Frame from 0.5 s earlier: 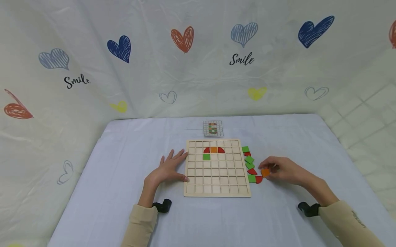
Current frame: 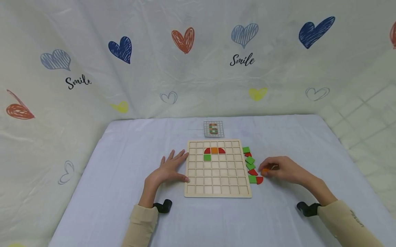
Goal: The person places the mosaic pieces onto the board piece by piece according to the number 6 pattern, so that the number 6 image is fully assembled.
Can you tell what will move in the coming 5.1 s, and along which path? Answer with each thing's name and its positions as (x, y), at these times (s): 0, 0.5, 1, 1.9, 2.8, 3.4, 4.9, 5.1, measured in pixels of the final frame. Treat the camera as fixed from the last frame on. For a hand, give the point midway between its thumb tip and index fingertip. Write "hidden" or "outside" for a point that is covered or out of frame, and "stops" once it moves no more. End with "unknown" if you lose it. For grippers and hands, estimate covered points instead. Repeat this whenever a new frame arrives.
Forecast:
orange square tile: (265, 171) (258, 166) (247, 163) (228, 161) (213, 161) (209, 164) stops
right hand: (267, 172) (261, 166) (252, 163) (234, 163) (219, 163) (213, 165) (236, 156) (242, 154)

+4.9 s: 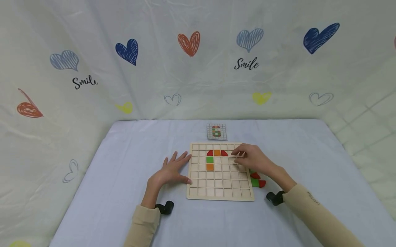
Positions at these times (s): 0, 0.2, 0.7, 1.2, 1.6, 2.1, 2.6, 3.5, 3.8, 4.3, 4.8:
green square tile: (249, 152) (249, 152) (249, 152) (249, 153) (250, 153) (250, 153) (242, 157) (226, 164) (221, 166) (218, 167) (218, 167)
right hand: (239, 159) (244, 157) (253, 154) (253, 154) (253, 154) (253, 155) (245, 158) (229, 166) (224, 167) stops

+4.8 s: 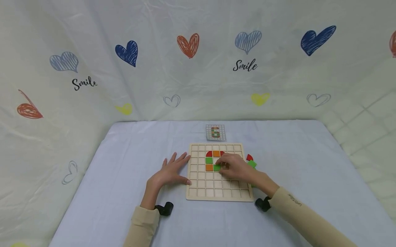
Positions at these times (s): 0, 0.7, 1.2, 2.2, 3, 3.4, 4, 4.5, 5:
red quarter-circle tile: (261, 184) (261, 184) (261, 184) (261, 184) (261, 179) (254, 175) (240, 168) (231, 166) (226, 167)
right hand: (224, 169) (244, 167) (261, 177) (265, 186) (263, 183) (259, 178) (246, 171) (236, 167) (233, 167)

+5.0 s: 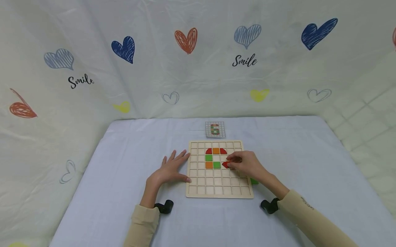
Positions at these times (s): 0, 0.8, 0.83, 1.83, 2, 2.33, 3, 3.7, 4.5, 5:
green square tile: (252, 161) (252, 161) (252, 161) (252, 161) (252, 161) (252, 161) (251, 161) (251, 162) (243, 164) (236, 168)
right hand: (233, 164) (231, 167) (231, 167) (247, 164) (252, 163) (258, 163) (255, 161) (256, 163) (249, 165) (241, 169)

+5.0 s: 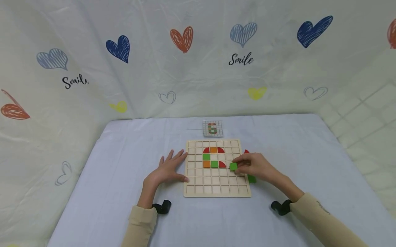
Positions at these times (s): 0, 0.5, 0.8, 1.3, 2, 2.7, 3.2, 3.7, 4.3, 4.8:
green square tile: (233, 167) (227, 170) (225, 171) stops
right hand: (239, 168) (233, 171) (231, 172) (229, 173) (240, 159) (250, 151) (252, 153) (252, 154) (250, 153) (244, 155)

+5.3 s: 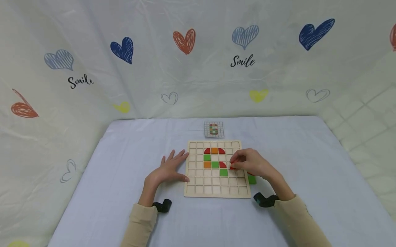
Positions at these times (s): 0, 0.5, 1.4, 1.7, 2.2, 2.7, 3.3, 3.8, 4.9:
red quarter-circle tile: (233, 165) (227, 178) (224, 180) stops
right hand: (237, 166) (229, 178) (228, 182) (229, 182) (231, 179) (249, 170) (254, 167) stops

